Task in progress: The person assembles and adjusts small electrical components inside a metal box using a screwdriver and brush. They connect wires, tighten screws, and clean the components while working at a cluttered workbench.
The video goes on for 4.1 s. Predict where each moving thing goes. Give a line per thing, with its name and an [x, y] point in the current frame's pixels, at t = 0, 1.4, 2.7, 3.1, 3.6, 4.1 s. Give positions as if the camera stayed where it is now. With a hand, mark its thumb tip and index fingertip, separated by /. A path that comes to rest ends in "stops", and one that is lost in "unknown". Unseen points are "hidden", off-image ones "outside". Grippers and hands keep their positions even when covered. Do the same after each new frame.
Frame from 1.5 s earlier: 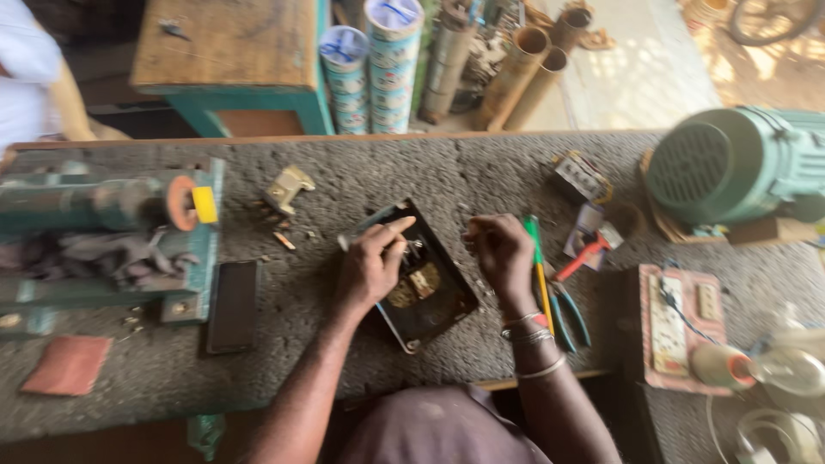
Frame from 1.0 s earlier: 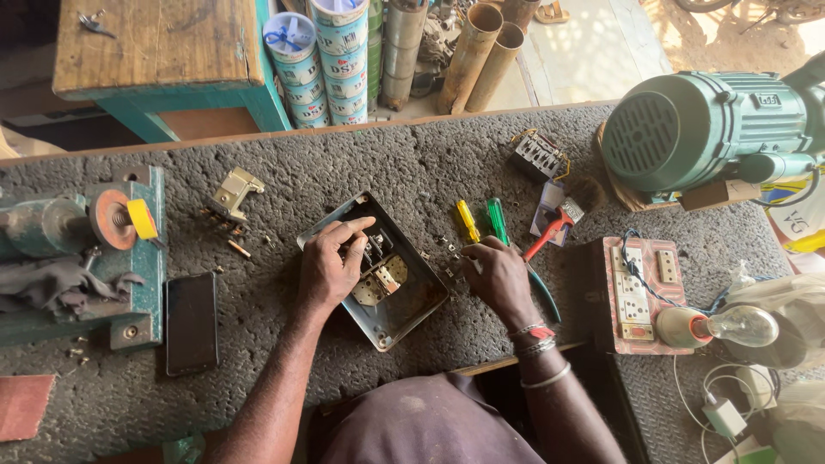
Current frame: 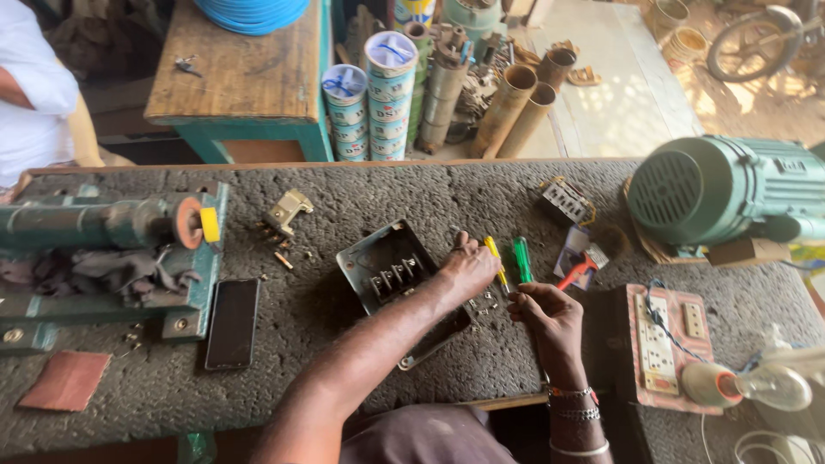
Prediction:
small metal contact piece: hidden [404, 296] [400, 265] [400, 266] [400, 264] [405, 262]
left hand: [480, 272]/[483, 265] [397, 298]/[400, 286] [400, 274]/[401, 263] [399, 275]/[401, 262] [396, 275]/[399, 259] [400, 268]/[401, 261]
right hand: [524, 296]/[519, 289] [411, 302]/[410, 292] [406, 273]/[409, 264] stops

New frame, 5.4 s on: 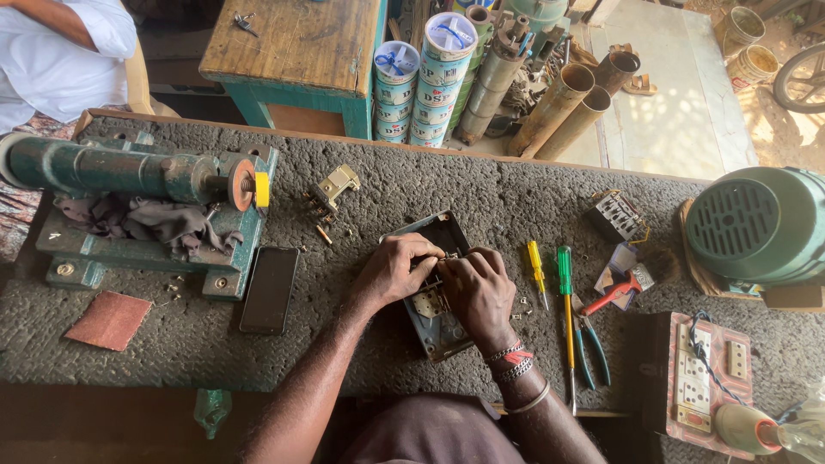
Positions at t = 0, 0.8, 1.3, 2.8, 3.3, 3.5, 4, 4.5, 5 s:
left hand: [436, 261]/[440, 253] [431, 253]/[440, 234] [425, 247]/[433, 238] [422, 346]/[418, 322] [428, 367]/[428, 342] [414, 359]/[415, 337] [423, 359]/[427, 337] [423, 363]/[427, 343] [423, 257]/[427, 240]

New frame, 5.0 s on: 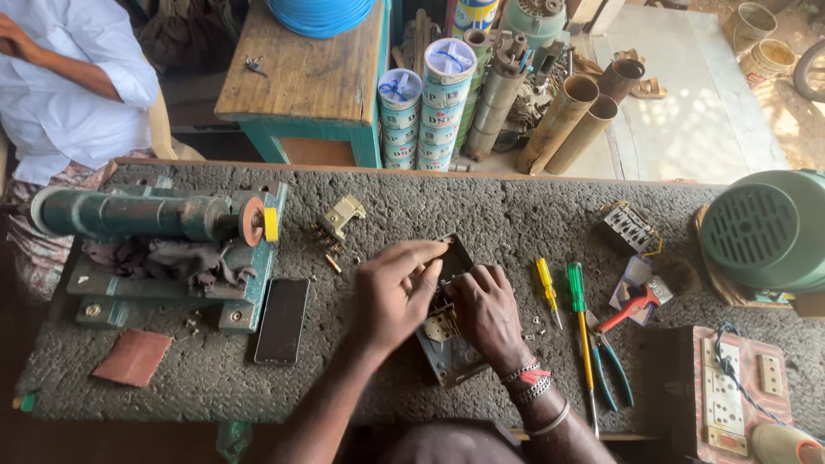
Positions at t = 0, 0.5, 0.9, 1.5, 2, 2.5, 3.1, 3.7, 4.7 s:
left hand: [431, 275]/[434, 259] [436, 284]/[446, 271] [440, 286]/[447, 271] [436, 284]/[443, 271] [446, 265]/[456, 257] [407, 286]/[415, 277] [456, 316]/[457, 302] [446, 326]/[446, 306] [443, 328]/[444, 313]
right hand: [458, 295]/[455, 285] [451, 287]/[455, 279] [452, 293]/[453, 286] [451, 288]/[458, 280] [519, 294]/[507, 290] [507, 287]/[514, 293] [470, 314]/[463, 313] [454, 317]/[449, 311] [456, 333]/[454, 322]

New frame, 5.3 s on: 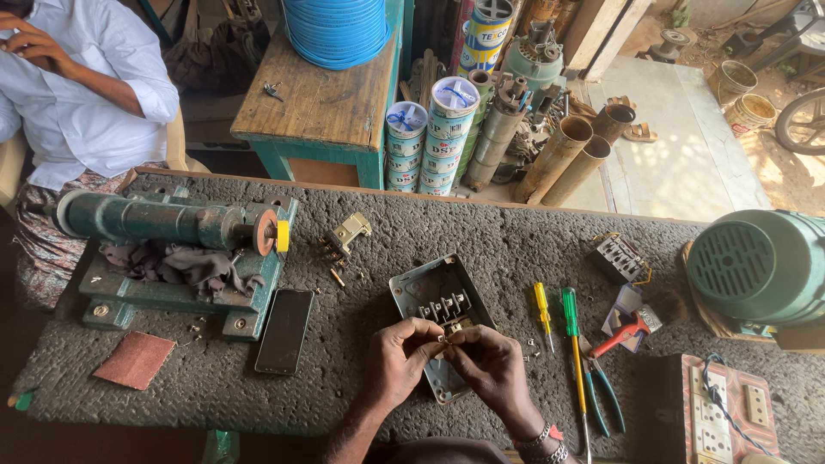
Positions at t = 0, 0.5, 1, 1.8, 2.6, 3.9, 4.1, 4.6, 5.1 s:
small brass screw piece: [443, 339] [445, 341] [441, 345] [444, 346] [445, 342] [443, 328] [440, 330] [463, 336] [460, 323]
left hand: [442, 344]/[441, 335] [442, 350]/[440, 343] [444, 356]/[438, 344] [444, 352]/[444, 338] [443, 348]/[439, 330] [433, 337]/[431, 312] [433, 338]/[430, 309] [403, 278]/[405, 265] [391, 300]/[395, 274]
right hand: [450, 354]/[451, 344] [450, 351]/[451, 343] [450, 357]/[448, 344] [451, 358]/[451, 347] [451, 353]/[451, 340] [447, 342]/[444, 323] [445, 344]/[445, 327] [463, 343]/[468, 337] [459, 334]/[464, 325]

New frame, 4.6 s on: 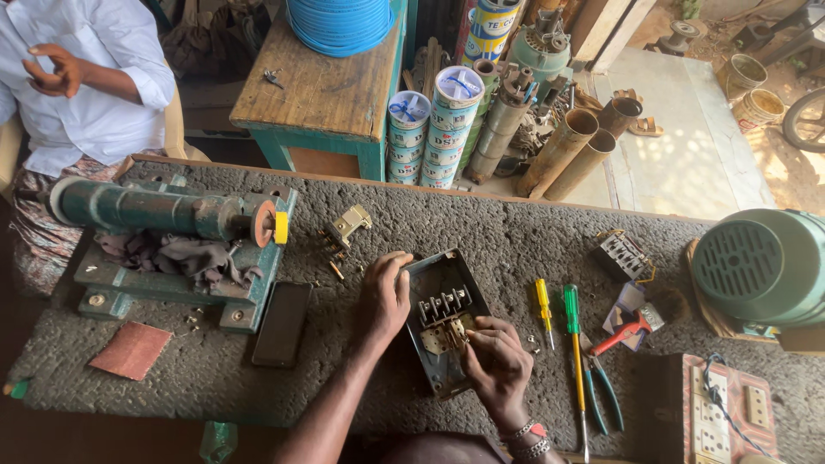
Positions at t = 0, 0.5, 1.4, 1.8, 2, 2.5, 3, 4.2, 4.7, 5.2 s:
small brass screw piece: [464, 334] [462, 321] [458, 326] [451, 315] [459, 312] [475, 308] [444, 313] stops
left hand: [404, 274]/[407, 261] [392, 296]/[396, 271] [425, 370]/[407, 320] [434, 381]/[410, 344] [435, 384]/[416, 352] [451, 377]/[428, 349] [441, 330]/[431, 308] [443, 315]/[435, 313] stops
right hand: [464, 341]/[469, 335] [461, 332]/[466, 323] [460, 336]/[464, 328] [451, 323]/[455, 311] [459, 324]/[463, 311] [477, 320]/[481, 305] [445, 327]/[448, 314] stops

